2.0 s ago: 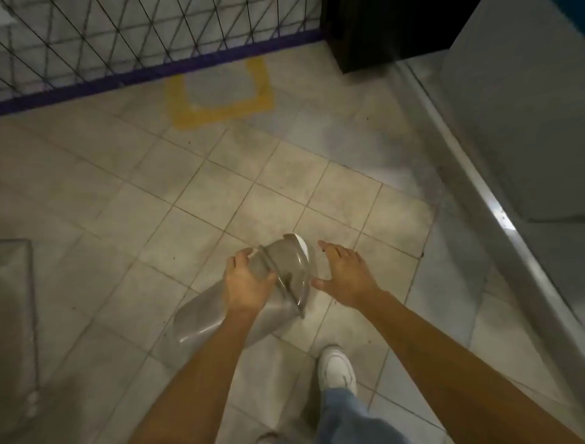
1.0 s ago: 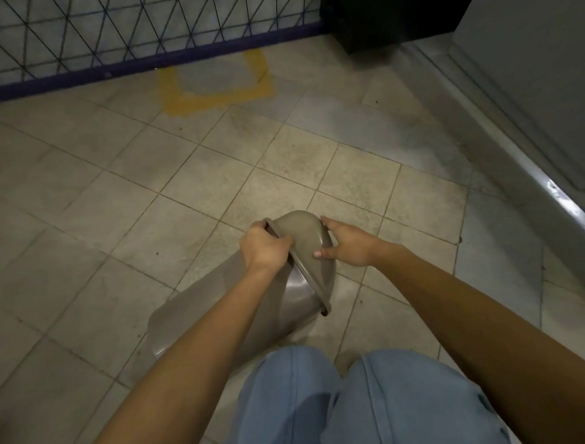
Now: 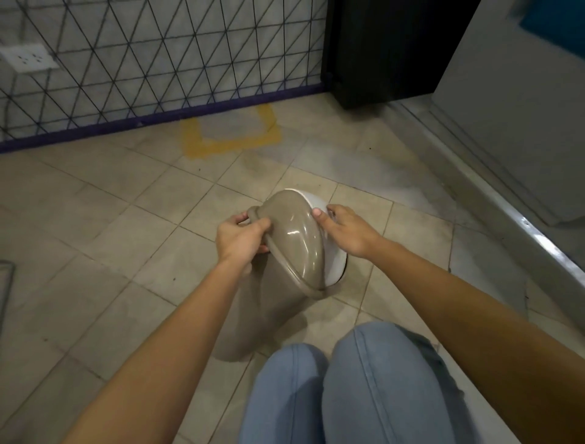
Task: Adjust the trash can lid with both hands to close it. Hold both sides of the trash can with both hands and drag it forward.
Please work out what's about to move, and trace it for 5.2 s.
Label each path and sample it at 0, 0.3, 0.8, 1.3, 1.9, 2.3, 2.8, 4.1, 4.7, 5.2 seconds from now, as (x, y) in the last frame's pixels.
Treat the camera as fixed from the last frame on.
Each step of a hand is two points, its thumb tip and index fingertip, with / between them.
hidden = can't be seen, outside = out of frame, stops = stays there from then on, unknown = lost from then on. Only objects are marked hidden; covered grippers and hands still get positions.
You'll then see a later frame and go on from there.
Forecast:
beige trash can with white swing lid: (277, 269) (282, 265) (276, 262) (279, 255) (284, 261) (282, 264) (279, 263) (284, 191) (278, 167) (272, 164)
left hand: (268, 221)/(257, 213) (259, 234)/(250, 215) (239, 237)/(234, 217) (224, 242)/(228, 225) (224, 258)/(219, 232) (224, 270)/(222, 239) (233, 303)/(228, 245) (245, 218)/(235, 188) (278, 192)/(240, 157) (270, 198)/(233, 157)
right hand: (313, 209)/(327, 205) (331, 205)/(344, 213) (335, 213)/(338, 234) (326, 211)/(325, 231) (326, 249)/(333, 241) (332, 293)/(330, 237) (328, 297)/(329, 237) (320, 217)/(328, 184) (308, 198)/(313, 147) (301, 194)/(306, 145)

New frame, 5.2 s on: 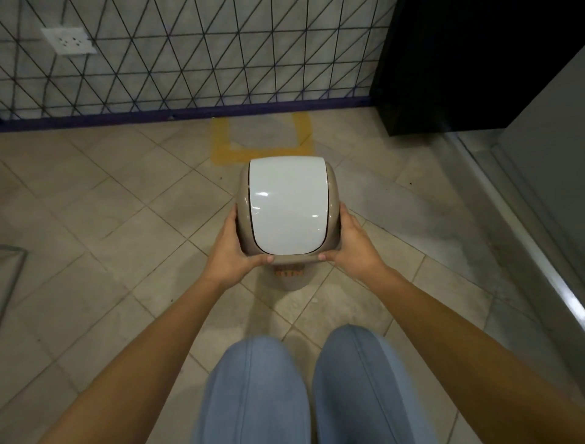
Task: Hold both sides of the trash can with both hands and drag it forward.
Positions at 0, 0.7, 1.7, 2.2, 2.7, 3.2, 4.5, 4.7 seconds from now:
beige trash can with white swing lid: (288, 220) (283, 204) (284, 166) (282, 145) (281, 132) (275, 121) (274, 105) (274, 105)
left hand: (278, 260)/(245, 202) (273, 243)/(244, 182) (271, 200)/(245, 155) (269, 173)/(246, 140) (266, 161)/(244, 133) (263, 146)/(244, 122) (264, 127)/(232, 108) (265, 125)/(233, 105)
right hand: (316, 257)/(333, 199) (311, 239)/(327, 185) (307, 197)/(322, 153) (304, 174)/(318, 134) (302, 159)/(317, 125) (297, 146)/(310, 118) (290, 131)/(312, 105) (291, 129)/(312, 104)

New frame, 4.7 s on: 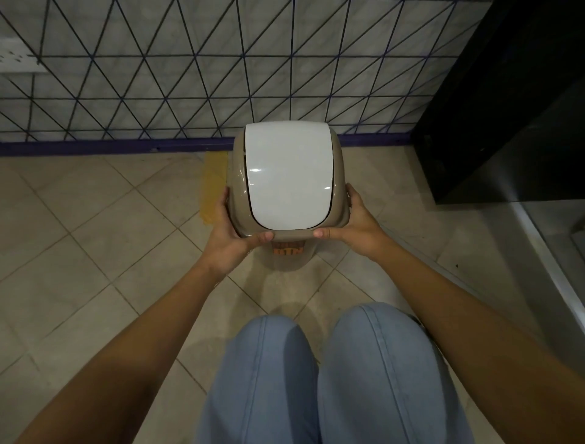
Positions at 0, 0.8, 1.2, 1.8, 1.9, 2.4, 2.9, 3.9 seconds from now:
beige trash can with white swing lid: (289, 191) (272, 186) (273, 175) (272, 168) (273, 165) (273, 152) (275, 131) (268, 101)
left hand: (274, 235)/(227, 186) (258, 229)/(214, 183) (259, 211)/(220, 173) (261, 201)/(222, 153) (262, 197)/(223, 149) (261, 183)/(221, 137) (264, 161)/(228, 116) (252, 131)/(227, 86)
right hand: (311, 233)/(343, 183) (296, 225)/(324, 175) (294, 208)/(323, 161) (293, 200)/(325, 142) (293, 197)/(325, 139) (294, 182)/(323, 127) (295, 160)/(322, 107) (285, 130)/(311, 83)

